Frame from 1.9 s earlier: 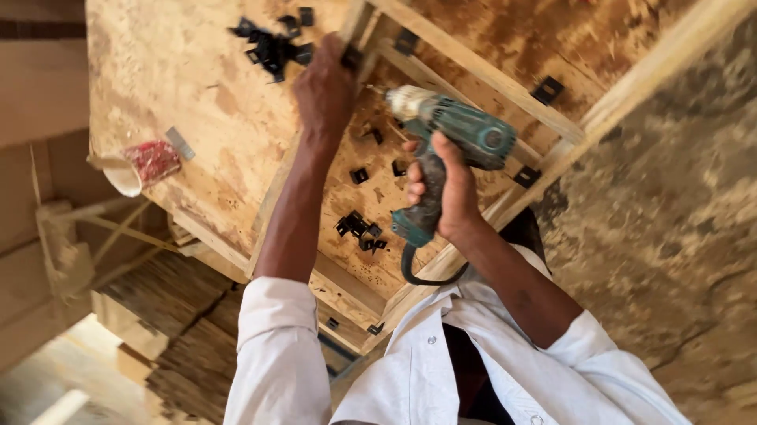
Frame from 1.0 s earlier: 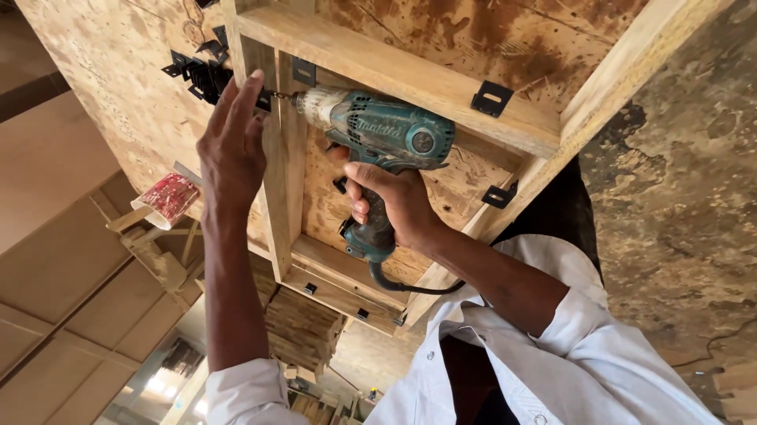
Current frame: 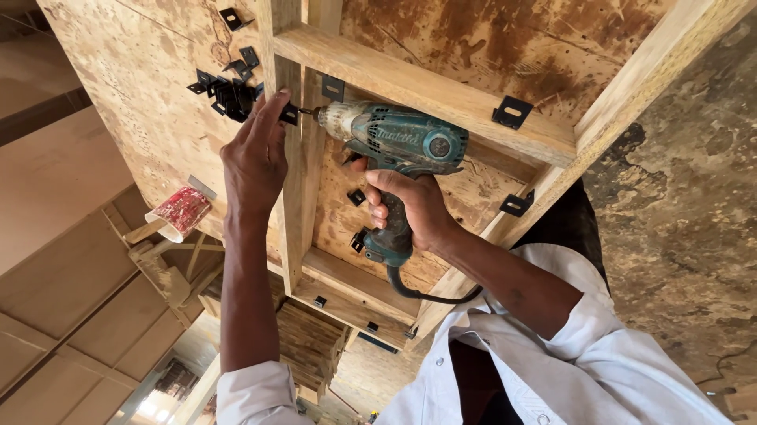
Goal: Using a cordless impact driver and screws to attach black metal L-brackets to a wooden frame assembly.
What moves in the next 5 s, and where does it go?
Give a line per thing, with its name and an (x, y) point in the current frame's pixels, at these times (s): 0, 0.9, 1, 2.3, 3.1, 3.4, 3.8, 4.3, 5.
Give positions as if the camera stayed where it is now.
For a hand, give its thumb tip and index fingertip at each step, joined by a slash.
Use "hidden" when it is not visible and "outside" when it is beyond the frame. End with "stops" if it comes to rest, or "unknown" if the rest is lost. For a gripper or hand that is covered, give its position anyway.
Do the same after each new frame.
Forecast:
teal Makita impact driver: (396, 137) (397, 142) (396, 143) (393, 166) (371, 194) (357, 205) (343, 224) (338, 256) (330, 263)
black metal L-bracket: (289, 113) (285, 119) (285, 117) (242, 183) (240, 286) (224, 334) (226, 362) (255, 335) (264, 326)
left hand: (280, 121)/(281, 91) (284, 127)/(278, 94) (284, 125)/(279, 93) (291, 118)/(290, 102) (336, 165)/(322, 155) (342, 161)/(336, 155) (350, 155)/(332, 142) (361, 147)/(356, 139) (367, 144)/(351, 128)
right hand: (373, 178)/(357, 170) (374, 182)/(358, 175) (375, 183)/(358, 173) (376, 199)/(365, 191) (363, 223)/(360, 208) (354, 227)/(351, 210) (344, 241)/(340, 217) (349, 265)/(343, 231) (343, 272)/(342, 236)

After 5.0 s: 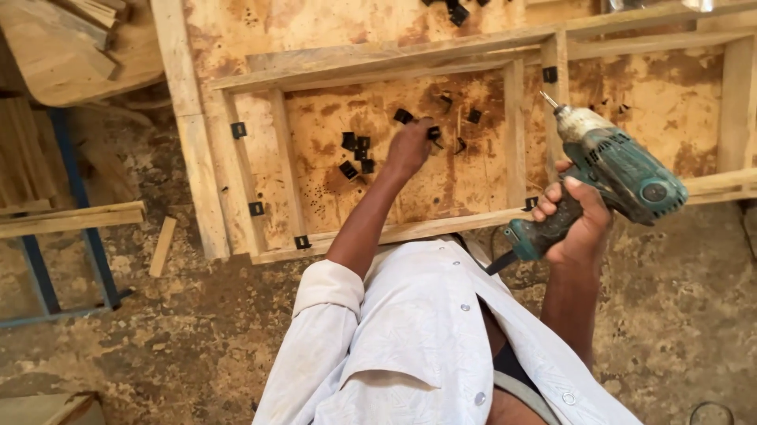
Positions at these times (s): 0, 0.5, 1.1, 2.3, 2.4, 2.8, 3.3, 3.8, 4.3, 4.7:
teal Makita impact driver: (615, 168) (624, 185) (592, 197) (550, 170) (543, 166) (554, 175) (512, 188) (494, 193) (599, 221) (610, 250)
black metal L-bracket: (433, 133) (430, 104) (430, 104) (430, 104) (430, 104) (430, 104) hidden hidden hidden (444, 142)
small black screw: hidden hidden hidden hidden hidden hidden hidden hidden (521, 125) (552, 149)
left hand: (429, 142)/(435, 124) (372, 124)/(366, 106) (439, 101)/(460, 86) (431, 139)/(432, 127) (432, 135)/(433, 128) (434, 136)/(435, 135) (448, 168)/(453, 163) (410, 158)/(418, 149) (460, 126)/(464, 95) (438, 147)/(436, 134)
right hand: (575, 181)/(563, 165) (583, 196)/(573, 176) (547, 211)/(543, 193) (513, 193)/(502, 175) (506, 191)/(496, 173) (518, 197)/(507, 178) (515, 215)/(505, 218) (477, 236)/(464, 228) (563, 250)/(543, 225) (576, 273)/(558, 243)

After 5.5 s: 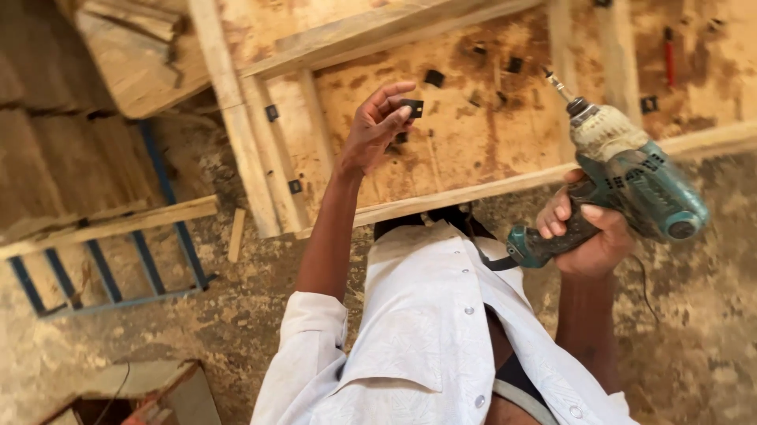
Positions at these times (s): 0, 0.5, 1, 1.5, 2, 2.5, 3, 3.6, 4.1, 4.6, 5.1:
teal Makita impact driver: (633, 177) (551, 128) (565, 134) (539, 133) (523, 133) (529, 135) (518, 132) (509, 124) (496, 111) (489, 111) (487, 113)
black metal L-bracket: (412, 109) (310, 82) (281, 48) (268, 51) (295, 39) (327, 40) hidden hidden (355, 39) stops
small black screw: (546, 72) (438, 49) (474, 37) (448, 49) (441, 54) hidden hidden hidden hidden hidden hidden
left hand: (405, 107)/(411, 86) (324, 94)/(317, 85) (294, 65)/(287, 50) (278, 83)/(274, 69) (292, 64)/(291, 54) (308, 43)/(308, 44) (322, 45)/(323, 36) (335, 46)/(341, 33) (339, 41)/(356, 19) (353, 36)/(354, 25) (341, 20)/(348, 10)
right hand: (596, 212)/(572, 183) (520, 169)/(498, 147) (532, 173)/(515, 151) (507, 170)/(490, 151) (497, 168)/(477, 150) (503, 167)/(483, 152) (493, 162)/(472, 145) (486, 149)/(464, 135) (484, 136)/(455, 123) (476, 134)/(449, 120) (473, 137)/(446, 123)

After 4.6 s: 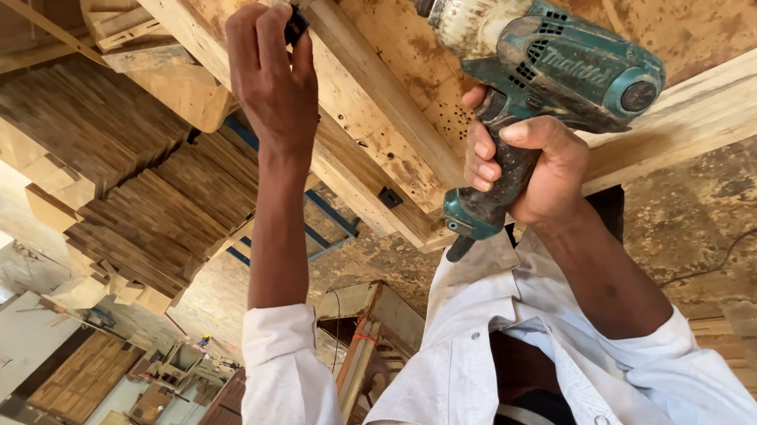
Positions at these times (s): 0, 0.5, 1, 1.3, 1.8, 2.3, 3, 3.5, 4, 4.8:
teal Makita impact driver: (550, 65) (550, 67) (542, 62) (541, 63) (531, 84) (492, 111) (463, 105) stops
small black screw: hidden hidden outside outside outside (352, 17) (333, 12) stops
left hand: (302, 16)/(288, 12) (275, 9)/outside (305, 20)/(294, 32) (307, 26)/(298, 42) (304, 26)/(289, 57) (301, 31)/(275, 55) (294, 23)/(283, 59) (289, 23)/(286, 64) (312, 44)/(277, 61) (317, 44)/(283, 65)
right hand: (518, 131)/(475, 103) (516, 135)/(473, 107) (511, 129)/(468, 102) (510, 130)/(467, 103) (496, 144)/(457, 117) (473, 167)/(429, 144) (449, 155)/(408, 135) (448, 150)/(407, 132) stops

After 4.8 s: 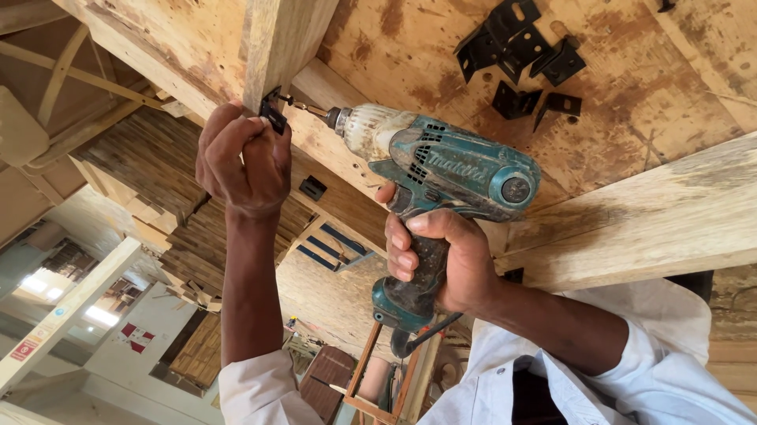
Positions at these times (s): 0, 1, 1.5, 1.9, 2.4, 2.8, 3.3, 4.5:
teal Makita impact driver: (440, 166) (443, 164) (447, 161) (449, 162) (442, 173) (431, 182) (437, 175) (440, 166)
black metal L-bracket: (273, 111) (277, 112) (282, 106) (285, 106) (286, 105) (298, 91) (300, 85) (302, 79)
small black screw: (285, 99) (288, 97) (294, 93) (297, 90) (295, 91) (310, 80) (312, 72) (315, 67)
left hand: (292, 118)/(267, 136) (296, 119)/(270, 136) (299, 114)/(275, 132) (303, 116)/(276, 130) (304, 113)/(279, 128) (309, 92)/(289, 116) (302, 77)/(289, 104) (311, 77)/(293, 104)
right hand: (421, 223)/(384, 198) (425, 221)/(387, 196) (428, 218)/(390, 194) (431, 216)/(392, 192) (416, 226)/(381, 192) (404, 222)/(381, 198) (412, 217)/(387, 193) (415, 211)/(394, 191)

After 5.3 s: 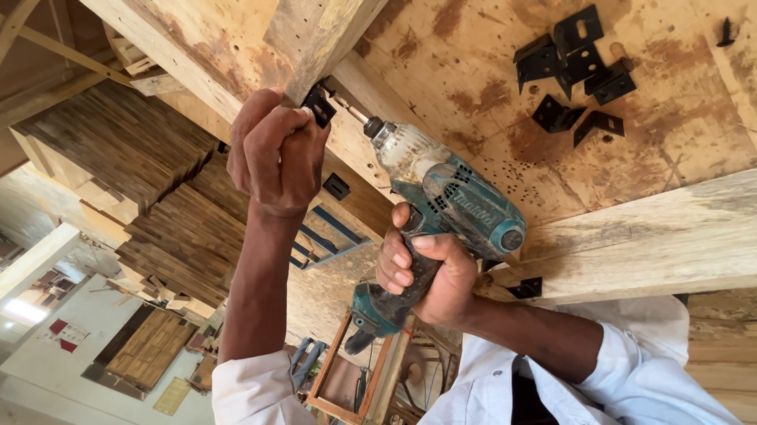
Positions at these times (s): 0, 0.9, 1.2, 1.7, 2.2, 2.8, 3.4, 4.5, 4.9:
teal Makita impact driver: (450, 201) (446, 198) (443, 198) (448, 194) (448, 189) (455, 190) (496, 287) hidden hidden
black metal L-bracket: (319, 105) (318, 103) (318, 105) (317, 104) (315, 100) (320, 92) (361, 102) (296, 28) (300, 65)
left hand: (322, 101)/(307, 128) (318, 95)/(305, 129) (320, 97)/(306, 132) (316, 94)/(304, 134) (317, 91)/(300, 128) (315, 83)/(299, 128) (349, 98)/(302, 75) (282, 34)/(296, 10) (285, 62)/(309, 48)
right hand: (425, 242)/(402, 222) (418, 241)/(398, 220) (417, 241)/(396, 217) (417, 239)/(397, 215) (415, 237)/(395, 212) (417, 239)/(398, 211) (464, 312)/(444, 252) unknown

